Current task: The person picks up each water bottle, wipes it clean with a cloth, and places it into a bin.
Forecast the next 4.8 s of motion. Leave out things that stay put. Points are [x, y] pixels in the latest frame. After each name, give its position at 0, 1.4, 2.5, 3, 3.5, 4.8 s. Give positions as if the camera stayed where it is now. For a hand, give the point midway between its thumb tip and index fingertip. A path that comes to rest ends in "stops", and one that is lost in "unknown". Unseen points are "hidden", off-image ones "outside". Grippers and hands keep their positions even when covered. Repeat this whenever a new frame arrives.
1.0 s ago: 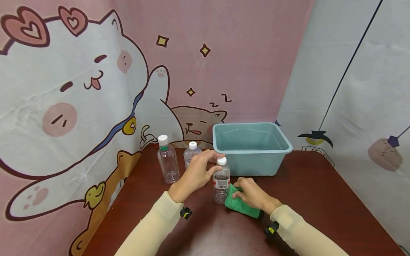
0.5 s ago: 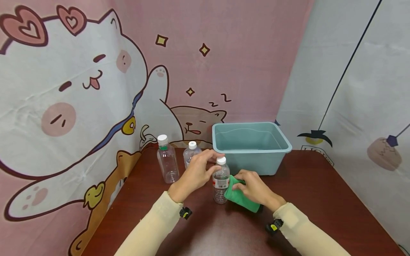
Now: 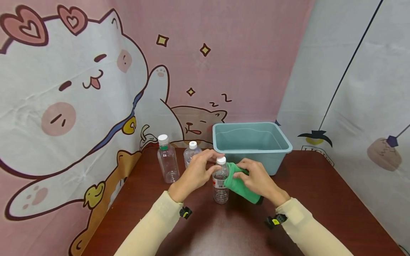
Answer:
green cleaning cloth: [242, 185] [238, 180] [246, 176] [237, 180] [242, 192] [242, 200]
right hand: [236, 173] [235, 168] [244, 163] [234, 168] [238, 182] [237, 189]

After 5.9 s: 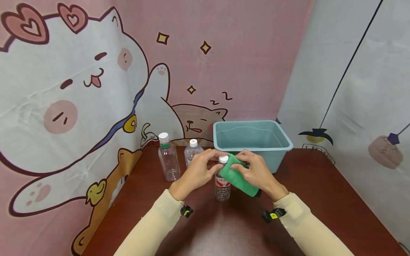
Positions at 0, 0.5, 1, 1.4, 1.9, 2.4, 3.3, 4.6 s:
green cleaning cloth: [239, 177] [240, 178] [242, 191] [242, 201] [242, 202] [244, 192] [239, 178] [242, 201]
right hand: [235, 164] [237, 167] [238, 181] [239, 196] [241, 195] [238, 181] [236, 165] [238, 194]

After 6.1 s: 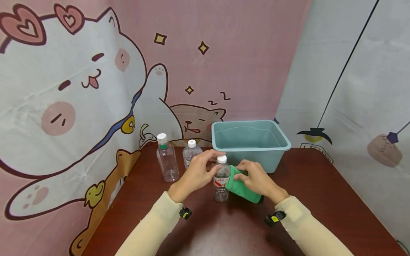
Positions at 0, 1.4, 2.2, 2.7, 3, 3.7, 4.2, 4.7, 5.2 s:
clear water bottle with red and white label: [221, 181] [221, 179] [222, 173] [218, 148] [219, 133] [222, 115] [224, 117] [222, 129] [224, 133]
green cleaning cloth: [242, 186] [238, 178] [249, 180] [257, 183] [258, 183] [261, 184] [260, 184] [262, 185] [265, 184]
left hand: [228, 161] [228, 161] [228, 154] [221, 126] [219, 111] [224, 99] [227, 105] [229, 115] [229, 122]
right hand: [237, 176] [234, 165] [248, 168] [256, 172] [257, 173] [260, 174] [259, 174] [261, 174] [264, 174]

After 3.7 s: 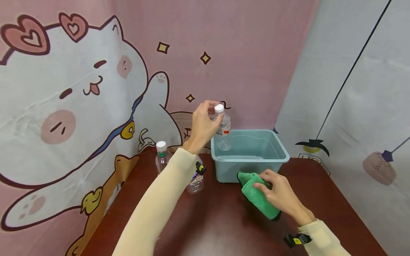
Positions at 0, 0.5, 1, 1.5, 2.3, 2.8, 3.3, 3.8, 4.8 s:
clear water bottle with red and white label: [223, 129] [224, 129] [222, 140] stops
clear water bottle with blue label: [195, 178] [195, 178] [195, 178] [195, 178] [195, 178] [195, 178] [195, 178] [199, 171] [209, 183]
left hand: [225, 109] [227, 115] [228, 124] [229, 130] [225, 126] [220, 131] [205, 148] [201, 153] [215, 167]

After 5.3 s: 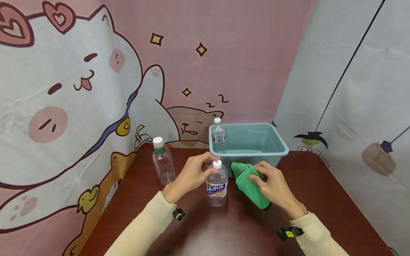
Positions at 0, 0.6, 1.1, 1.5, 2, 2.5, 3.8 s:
green cleaning cloth: [250, 186] [232, 184] [235, 185] [240, 194] [240, 206] [241, 203] [238, 185]
right hand: [253, 174] [232, 171] [234, 175] [236, 185] [235, 202] [235, 192] [235, 175]

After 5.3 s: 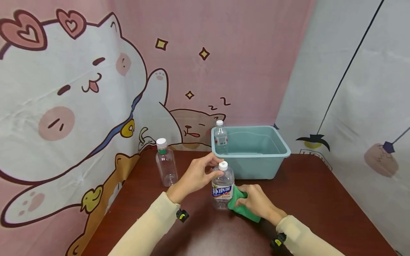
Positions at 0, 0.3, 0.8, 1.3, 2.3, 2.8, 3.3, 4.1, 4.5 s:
green cleaning cloth: [242, 204] [243, 201] [242, 188] [237, 183] [241, 198] [242, 206] [242, 205] [243, 191] [238, 182]
right hand: [236, 197] [238, 192] [239, 178] [235, 173] [238, 193] [239, 206] [238, 202] [240, 184] [235, 172]

